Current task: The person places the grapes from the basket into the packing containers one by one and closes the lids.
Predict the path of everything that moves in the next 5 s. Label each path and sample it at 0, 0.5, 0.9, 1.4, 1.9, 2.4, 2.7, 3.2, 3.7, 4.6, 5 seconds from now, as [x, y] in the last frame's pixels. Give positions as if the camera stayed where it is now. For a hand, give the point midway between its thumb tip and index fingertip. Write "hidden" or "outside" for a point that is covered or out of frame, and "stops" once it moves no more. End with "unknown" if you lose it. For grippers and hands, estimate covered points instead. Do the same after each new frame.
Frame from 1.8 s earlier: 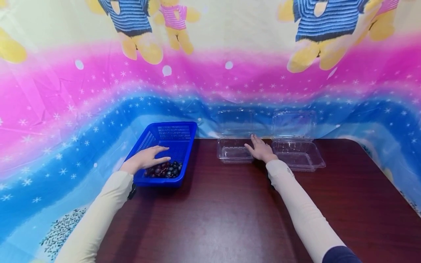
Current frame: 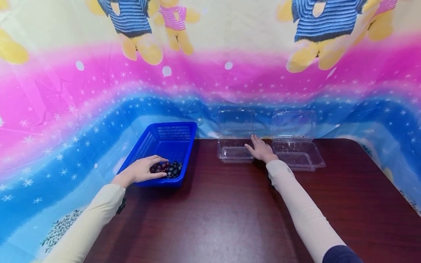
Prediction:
bunch of red grapes: [157, 168] [157, 168] [158, 168] [159, 168] [159, 167] [159, 166] [158, 166] [157, 164] [157, 162] [160, 158] [162, 156]
left hand: [168, 168] [167, 170] [165, 169] [165, 169] [165, 168] [163, 168] [162, 167] [161, 162] [161, 157] [164, 151] [166, 150]

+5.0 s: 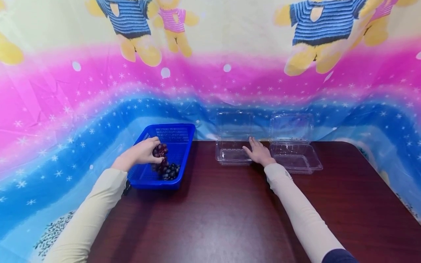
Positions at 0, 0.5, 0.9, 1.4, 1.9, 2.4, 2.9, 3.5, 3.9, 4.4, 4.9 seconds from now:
bunch of red grapes: [160, 158] [161, 156] [162, 154] [165, 151] [167, 150] [167, 147] [168, 146] [168, 144] [169, 141] [172, 140] [174, 139]
left hand: [163, 152] [165, 151] [165, 147] [169, 146] [170, 144] [170, 143] [171, 140] [172, 136] [172, 135] [175, 133] [177, 134]

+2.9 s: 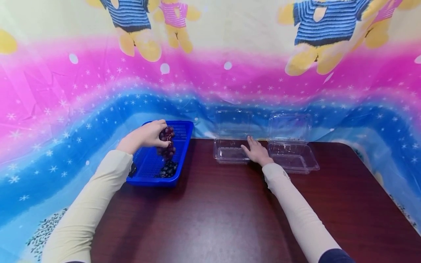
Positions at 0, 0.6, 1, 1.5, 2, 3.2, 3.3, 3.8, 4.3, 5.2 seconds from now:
bunch of red grapes: [166, 143] [167, 141] [168, 139] [171, 137] [173, 137] [183, 134] [184, 134] [189, 131] [193, 130] [200, 133]
left hand: [170, 137] [170, 134] [171, 133] [174, 131] [176, 131] [189, 130] [189, 130] [192, 127] [197, 127] [203, 130]

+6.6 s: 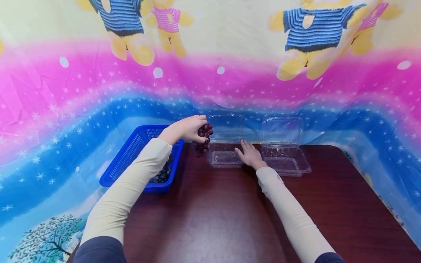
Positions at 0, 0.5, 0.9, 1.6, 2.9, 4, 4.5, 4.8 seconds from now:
bunch of red grapes: [203, 139] [207, 137] [210, 136] [213, 135] [216, 137] [216, 140] [218, 142] [219, 143]
left hand: [206, 136] [211, 135] [214, 133] [216, 131] [223, 129] [222, 133] [224, 135] [226, 136]

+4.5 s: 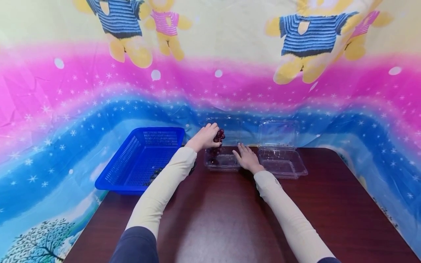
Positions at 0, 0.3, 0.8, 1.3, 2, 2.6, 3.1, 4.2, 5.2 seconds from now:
bunch of red grapes: [216, 144] [217, 145] [219, 147] [220, 149] [225, 149] [227, 151] [228, 153] [226, 157] [227, 158]
left hand: [222, 138] [223, 139] [226, 140] [226, 142] [230, 142] [231, 143] [230, 147] [223, 149] [222, 146]

